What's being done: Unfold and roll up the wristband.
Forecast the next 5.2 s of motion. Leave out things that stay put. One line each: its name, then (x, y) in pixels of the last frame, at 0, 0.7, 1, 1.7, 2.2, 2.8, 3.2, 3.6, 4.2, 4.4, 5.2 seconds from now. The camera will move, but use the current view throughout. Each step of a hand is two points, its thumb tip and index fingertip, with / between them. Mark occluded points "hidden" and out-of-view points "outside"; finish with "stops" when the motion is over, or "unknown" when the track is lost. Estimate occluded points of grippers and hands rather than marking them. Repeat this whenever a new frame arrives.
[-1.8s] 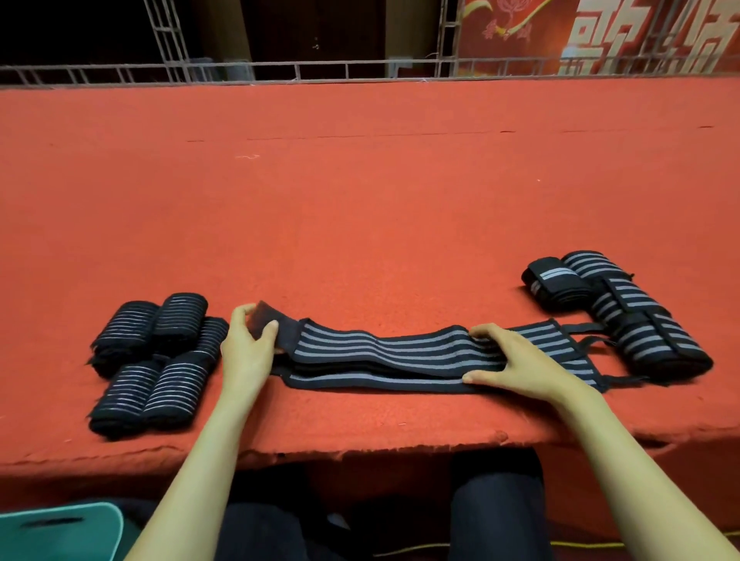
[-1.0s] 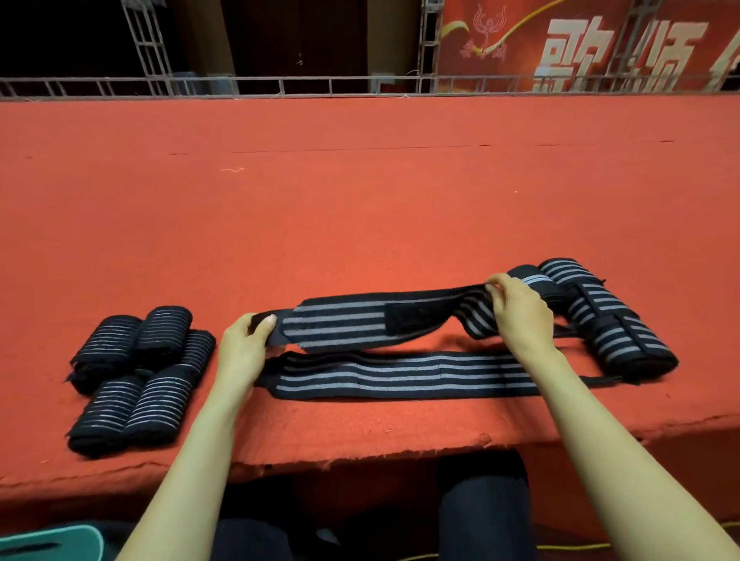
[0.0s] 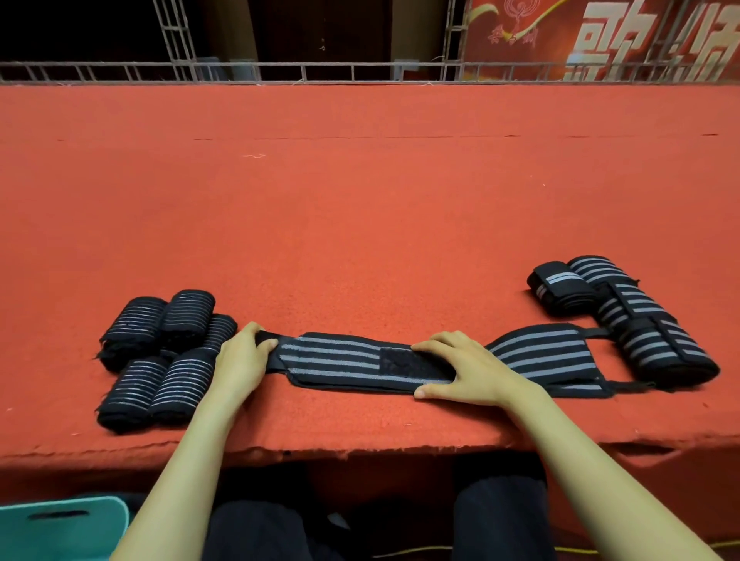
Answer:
black wristband with grey stripes: (422, 362) (421, 364) (435, 364) (437, 366) (444, 365) (456, 365) (464, 365) (420, 367) (403, 373) (397, 373) (417, 371)
left hand: (272, 338)/(268, 338) (270, 344)/(251, 333) (273, 345)/(250, 336) (278, 357)/(281, 344) (287, 363)/(288, 345) (317, 367)/(318, 354) (331, 362)/(315, 344) (280, 372)/(272, 345) (314, 378)/(305, 364) (320, 373)/(300, 352) (358, 369)/(366, 352)
right hand: (415, 391)/(410, 343) (398, 384)/(394, 341) (325, 385)/(315, 347) (314, 393)/(304, 364) (357, 389)/(349, 361) (385, 395)/(380, 355) (383, 394)/(377, 355) (329, 398)/(326, 356) (368, 397)/(367, 351) (369, 396)/(368, 351) (391, 395)/(392, 348)

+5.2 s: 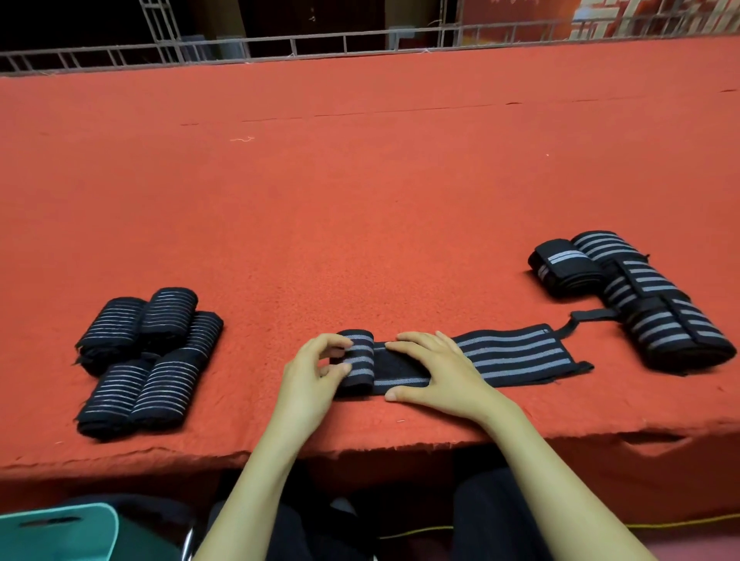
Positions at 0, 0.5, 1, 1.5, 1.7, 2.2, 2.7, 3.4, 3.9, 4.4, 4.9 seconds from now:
black wristband with grey stripes: (410, 364) (398, 364) (339, 363) (369, 362) (364, 361) (386, 353) (429, 355) (356, 350) (396, 346) (400, 352) (418, 345)
left hand: (347, 364)/(355, 347) (363, 358)/(342, 341) (313, 357)/(293, 338) (335, 352)/(349, 342) (348, 357)/(330, 341) (389, 345)/(367, 321) (428, 353)/(421, 327) (363, 354)/(335, 320) (404, 333)/(401, 322) (400, 353)/(382, 330) (417, 374)/(405, 323)
right hand: (384, 391)/(384, 340) (377, 392)/(379, 340) (339, 393)/(341, 340) (379, 389)/(383, 337) (379, 390)/(382, 337) (423, 386)/(422, 332) (438, 397)/(439, 323) (374, 388)/(377, 321) (417, 367)/(414, 339) (411, 341)/(411, 340) (431, 373)/(427, 295)

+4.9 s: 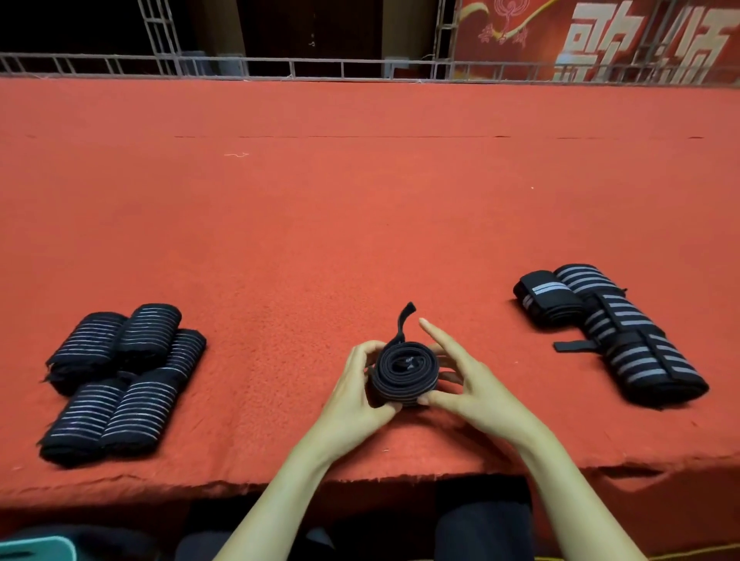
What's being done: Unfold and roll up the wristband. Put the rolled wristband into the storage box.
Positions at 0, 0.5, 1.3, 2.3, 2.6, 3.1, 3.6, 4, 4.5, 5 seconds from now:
black wristband with grey stripes: (405, 371) (444, 363) (498, 305) (428, 368) (433, 367) (413, 357) (415, 358) (411, 365) (187, 428) outside
black rolled wristband with pale centre stripe: (548, 300) (548, 300) (541, 306) (476, 360) (475, 363) (470, 361) (471, 360) (473, 360) (304, 394) outside
left hand: (403, 401)/(393, 349) (441, 388)/(435, 341) (498, 312)/(473, 294) (436, 397)/(418, 345) (437, 384)/(428, 342) (416, 373)/(400, 341) (417, 373)/(402, 344) (413, 381)/(399, 349) (229, 426)/(181, 362) outside
right hand: (417, 400)/(415, 322) (452, 388)/(449, 330) (529, 299)/(546, 259) (465, 387)/(469, 319) (469, 381)/(445, 312) (463, 380)/(427, 315) (452, 382)/(466, 327) (474, 380)/(470, 332) (303, 414)/(289, 307) outside

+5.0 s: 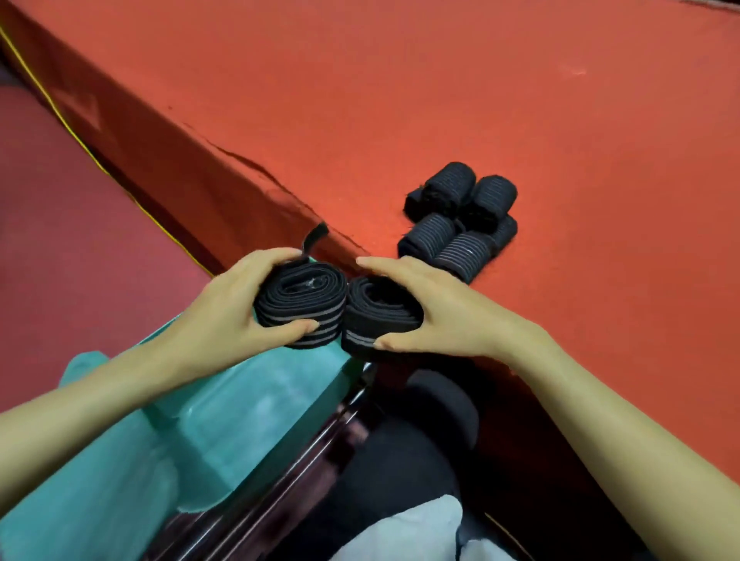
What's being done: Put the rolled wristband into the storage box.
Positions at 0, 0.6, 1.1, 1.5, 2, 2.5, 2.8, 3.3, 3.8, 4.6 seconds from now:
black wristband with grey stripes: (303, 303) (245, 340) (284, 335) (291, 325) (295, 324) (298, 325) (296, 325) (290, 325) (296, 329) (296, 329)
black rolled wristband with pale centre stripe: (382, 316) (302, 332) (328, 365) stops
left hand: (315, 326)/(306, 255) (262, 348)/(238, 322) (276, 341)/(282, 323) (278, 327)/(293, 312) (284, 317)/(307, 294) (292, 321)/(312, 300) (286, 314)/(307, 291) (270, 319)/(298, 296) (416, 319)/(426, 304) outside
right hand: (374, 340)/(357, 256) (296, 341)/(285, 301) (323, 359)/(319, 327) (321, 357)/(323, 327) (311, 359)/(321, 330) (316, 372)/(329, 339) (313, 375)/(321, 328) (314, 348)/(317, 317) (502, 327)/(495, 299) outside

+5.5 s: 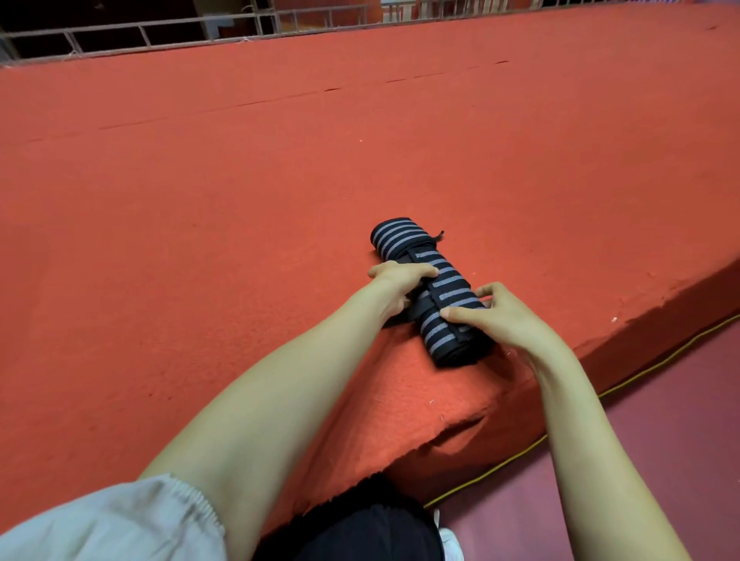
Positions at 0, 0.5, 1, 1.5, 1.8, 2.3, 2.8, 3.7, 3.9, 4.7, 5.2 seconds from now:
rolled wristband with grey stripes: (432, 287) (344, 312) (154, 407) (147, 414) outside hidden outside outside outside outside outside
rolled wristband with grey stripes: (456, 333) (431, 345) (259, 370) (252, 381) (93, 458) outside outside outside outside outside outside
left hand: (440, 270)/(410, 273) (359, 311)/(350, 305) (170, 424)/(151, 370) (166, 424)/(139, 376) outside unknown
right hand: (440, 310)/(466, 297) (409, 347)/(435, 309) (260, 392)/(264, 329) (254, 396)/(247, 341) (114, 474)/(101, 408) outside outside outside outside outside outside

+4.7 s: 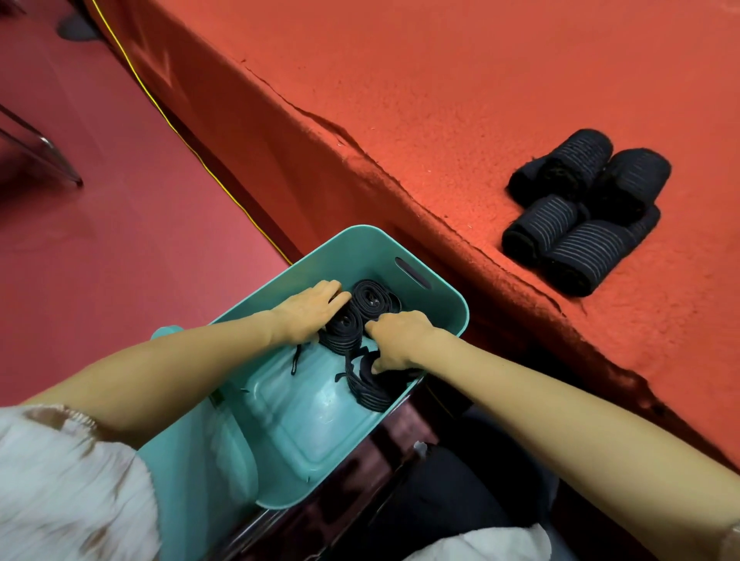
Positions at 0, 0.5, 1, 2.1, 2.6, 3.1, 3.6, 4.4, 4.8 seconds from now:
rolled wristband with grey stripes: outside outside outside outside outside outside (502, 301) (352, 340) (314, 369)
left hand: (310, 332)/(346, 290) (471, 295)/(482, 276) outside outside outside (738, 388)/outside (480, 334)/(450, 266) unknown
right hand: (368, 365)/(370, 329) (541, 323)/(530, 292) outside outside outside outside (492, 321)/(467, 262) (381, 343)/(346, 313) (342, 369)/(307, 349)

